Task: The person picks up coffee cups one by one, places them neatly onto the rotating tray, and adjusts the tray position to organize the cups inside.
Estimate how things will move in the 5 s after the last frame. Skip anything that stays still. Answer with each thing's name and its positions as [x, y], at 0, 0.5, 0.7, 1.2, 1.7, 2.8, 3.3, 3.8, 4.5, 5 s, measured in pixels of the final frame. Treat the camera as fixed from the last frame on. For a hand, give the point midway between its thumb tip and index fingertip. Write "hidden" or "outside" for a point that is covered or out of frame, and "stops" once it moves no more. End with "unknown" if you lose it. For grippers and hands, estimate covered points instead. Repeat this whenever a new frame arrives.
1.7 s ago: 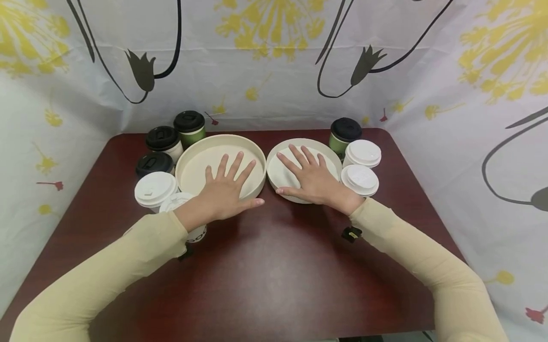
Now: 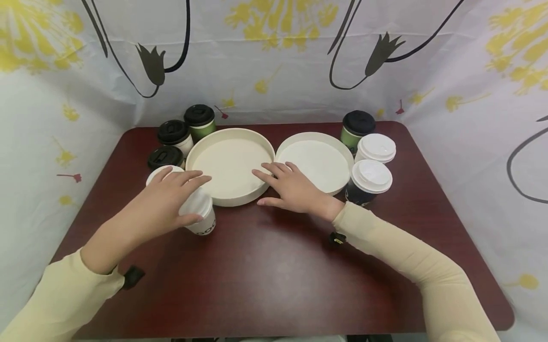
white lidded coffee cup with black lettering: [198, 212] [199, 212] [198, 212] [198, 212] [197, 212] [205, 194] [216, 179] [226, 171] [236, 174] [237, 176]
left hand: [209, 198] [207, 206] [205, 207] [204, 211] [203, 211] [210, 192] [220, 174] [233, 167] [243, 169] [246, 172]
right hand: [261, 186] [264, 192] [264, 193] [265, 195] [266, 196] [268, 196] stops

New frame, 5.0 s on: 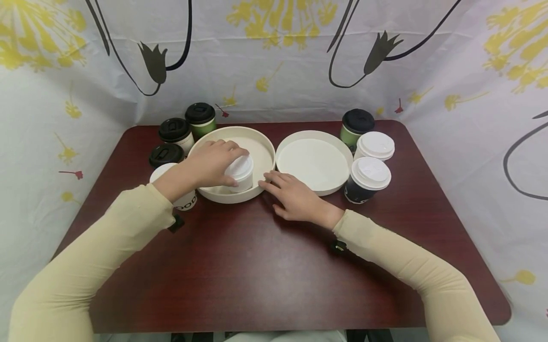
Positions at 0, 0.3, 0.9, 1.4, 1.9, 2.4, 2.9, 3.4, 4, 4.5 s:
left hand: [247, 169] [248, 169] [249, 169] [248, 169] [247, 168] [245, 168] [254, 213] [238, 213] [234, 214] [229, 213]

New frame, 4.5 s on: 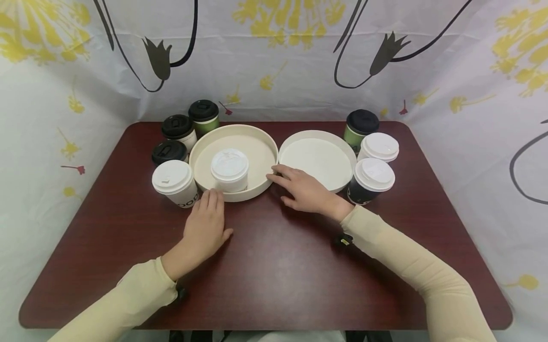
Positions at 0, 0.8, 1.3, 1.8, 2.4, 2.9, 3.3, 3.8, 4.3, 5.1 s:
left hand: [231, 212] [249, 213] [258, 213] [256, 216] [248, 217] [255, 216] [256, 216] [250, 217] [240, 211] [251, 212]
right hand: [279, 187] [273, 195] [271, 196] [275, 192] [277, 188] [273, 193] [271, 195] [276, 189] [277, 188] [272, 194]

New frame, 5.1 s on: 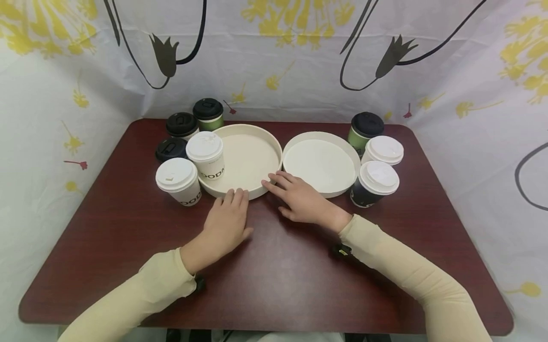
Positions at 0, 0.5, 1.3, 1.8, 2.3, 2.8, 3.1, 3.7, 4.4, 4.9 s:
white lidded coffee cup with black lettering: [180, 182] [180, 182] [180, 182] [184, 183] [185, 183] [184, 183] [183, 183] [189, 175] [215, 159] [220, 166]
left hand: [254, 212] [251, 212] [240, 201] [193, 169] [189, 174] [189, 175] [188, 174] [193, 166] [220, 153] [227, 159]

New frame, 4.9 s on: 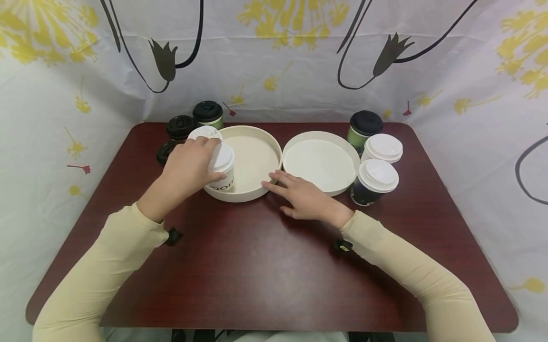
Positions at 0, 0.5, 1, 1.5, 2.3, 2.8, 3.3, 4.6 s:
white lidded coffee cup with black lettering: [219, 167] [221, 170] [221, 171] [221, 171] [221, 171] [204, 155] stops

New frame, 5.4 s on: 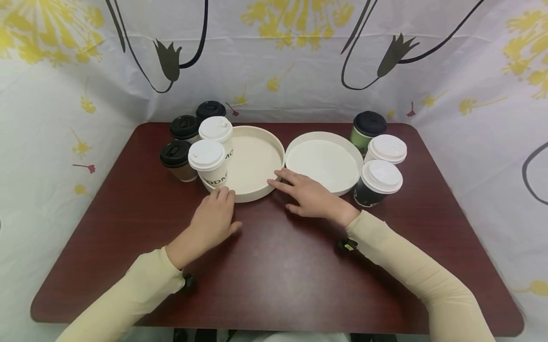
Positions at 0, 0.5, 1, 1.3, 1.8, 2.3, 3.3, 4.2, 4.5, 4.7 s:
left hand: [242, 210] [251, 211] [245, 211] [237, 208] [229, 205] [222, 195] [187, 150] [185, 151] stops

